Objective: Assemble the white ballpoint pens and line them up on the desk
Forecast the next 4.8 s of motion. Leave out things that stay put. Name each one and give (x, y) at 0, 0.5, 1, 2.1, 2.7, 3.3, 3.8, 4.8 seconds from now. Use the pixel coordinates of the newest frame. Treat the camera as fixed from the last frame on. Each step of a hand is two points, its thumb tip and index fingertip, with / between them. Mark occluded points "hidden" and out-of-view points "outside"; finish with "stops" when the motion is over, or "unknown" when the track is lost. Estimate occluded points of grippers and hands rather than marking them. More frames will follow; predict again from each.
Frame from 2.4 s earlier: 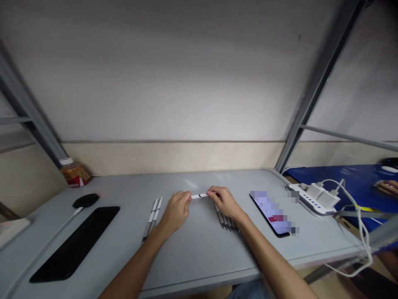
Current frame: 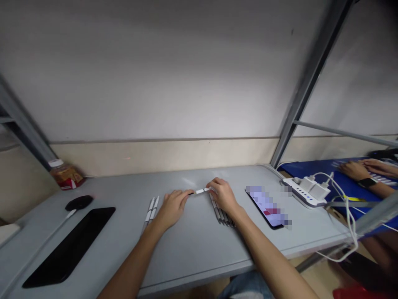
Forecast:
left hand: (187, 197)/(193, 194) (186, 196)/(190, 196) (188, 197)/(190, 200) (187, 195)/(189, 195) (186, 196)/(188, 197) (188, 198)/(190, 199) (187, 197)/(189, 201) (182, 200)/(185, 206)
right hand: (212, 190)/(206, 189) (213, 189)/(207, 189) (204, 192)/(199, 191) (205, 195)/(204, 189) (204, 193)/(203, 196) (204, 195)/(203, 195) (203, 198)/(202, 196) (201, 198)/(202, 204)

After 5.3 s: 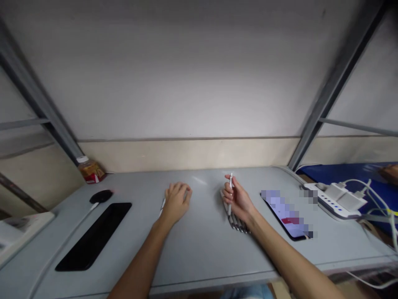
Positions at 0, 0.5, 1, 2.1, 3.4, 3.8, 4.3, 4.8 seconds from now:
white ballpoint pen with gray grip: (231, 194) (232, 197) (230, 196) (223, 208) (225, 213) stops
white ballpoint pen with gray grip: (167, 213) (167, 213) (167, 218) (171, 216) (209, 191) stops
left hand: (189, 192)/(190, 194) (171, 195)/(168, 193) (175, 194)/(173, 194) (178, 194)/(172, 192) (202, 194)/(203, 196) (196, 195)/(198, 201) (198, 196)/(199, 198) (201, 198)/(203, 200)
right hand: (232, 177)/(226, 178) (233, 177)/(231, 176) (230, 178)/(226, 176) (217, 195)/(218, 191) (217, 187)/(220, 199) (218, 188)/(220, 201) (218, 191)/(217, 197) (215, 197)/(212, 193)

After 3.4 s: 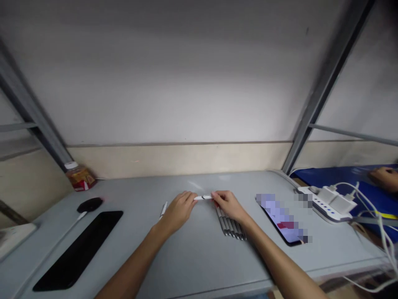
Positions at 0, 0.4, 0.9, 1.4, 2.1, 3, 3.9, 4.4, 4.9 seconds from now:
left hand: (197, 200)/(198, 202) (191, 202)/(193, 208) (193, 202)/(194, 205) (196, 205)/(198, 207) (196, 206)/(203, 202) (195, 205)/(201, 204) (199, 207)/(201, 210) (199, 207)/(201, 208) (193, 202)/(195, 205)
right hand: (212, 192)/(215, 205) (213, 194)/(215, 207) (213, 197)/(212, 203) (210, 203)/(207, 199) (214, 202)/(210, 200) (213, 202)/(205, 199) (207, 206)/(205, 205) (208, 203)/(210, 213) (213, 198)/(212, 199)

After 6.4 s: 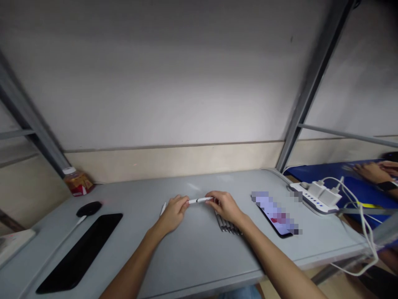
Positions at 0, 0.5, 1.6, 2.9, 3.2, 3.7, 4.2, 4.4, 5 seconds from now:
white ballpoint pen with gray grip: (197, 201) (203, 201) (219, 201) (214, 215) hidden hidden hidden hidden hidden
white ballpoint pen with gray grip: (161, 215) (161, 215) (161, 215) (155, 220) (191, 206) (195, 202) (196, 203) (194, 201) (192, 193)
left hand: (189, 202)/(189, 209) (191, 201)/(195, 204) (166, 195)/(163, 196) (171, 202)/(171, 201) (198, 207)/(198, 206) (191, 206)/(192, 207) (195, 209)/(195, 213) (195, 208)/(195, 213) (194, 206)/(197, 209)
right hand: (208, 202)/(205, 200) (213, 187)/(210, 191) (218, 183)/(216, 182) (206, 205)/(205, 197) (200, 208)/(199, 201) (205, 204)/(204, 204) (207, 206)/(205, 203) (205, 203)/(204, 207) (202, 206)/(199, 205)

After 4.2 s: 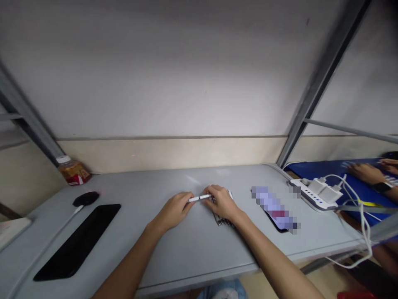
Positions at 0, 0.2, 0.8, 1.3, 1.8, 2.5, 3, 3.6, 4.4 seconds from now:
white ballpoint pen with gray grip: (198, 199) (196, 196) (194, 189) (196, 184) (197, 185) (197, 185) (198, 185) (196, 184) (201, 181)
left hand: (194, 202)/(194, 206) (195, 202)/(194, 207) (194, 200)/(196, 203) (194, 200)/(195, 205) (194, 202)/(197, 206) (193, 198)/(194, 207) (194, 200)/(196, 202) (196, 201)/(198, 203) (194, 198)/(201, 195)
right hand: (207, 199)/(204, 197) (205, 196)/(203, 200) (202, 200)/(198, 199) (202, 200)/(200, 203) (200, 203)/(201, 204) (200, 200)/(200, 199) (201, 200)/(200, 198) (202, 199)/(200, 199) (212, 194)/(206, 193)

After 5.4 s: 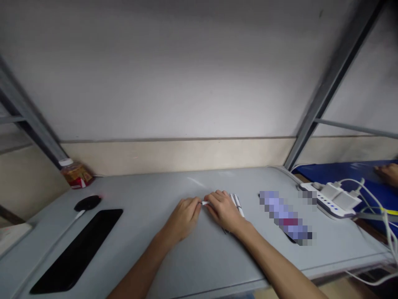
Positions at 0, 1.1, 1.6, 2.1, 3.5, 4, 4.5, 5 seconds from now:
white ballpoint pen with gray grip: (204, 203) (207, 204) (206, 201) (204, 198) (210, 196) (234, 196) (232, 197) (217, 204)
left hand: (200, 204)/(202, 210) (201, 205)/(203, 210) (200, 204)/(201, 207) (196, 201)/(197, 204) (201, 203)/(202, 207) (188, 201)/(192, 200) (186, 202)/(191, 199) (186, 204)/(192, 201)
right hand: (209, 204)/(206, 203) (213, 206)/(207, 204) (211, 203)/(208, 201) (215, 196)/(214, 197) (219, 189)/(218, 196) (233, 180)/(231, 175) (231, 181)/(229, 176) (217, 194)/(213, 183)

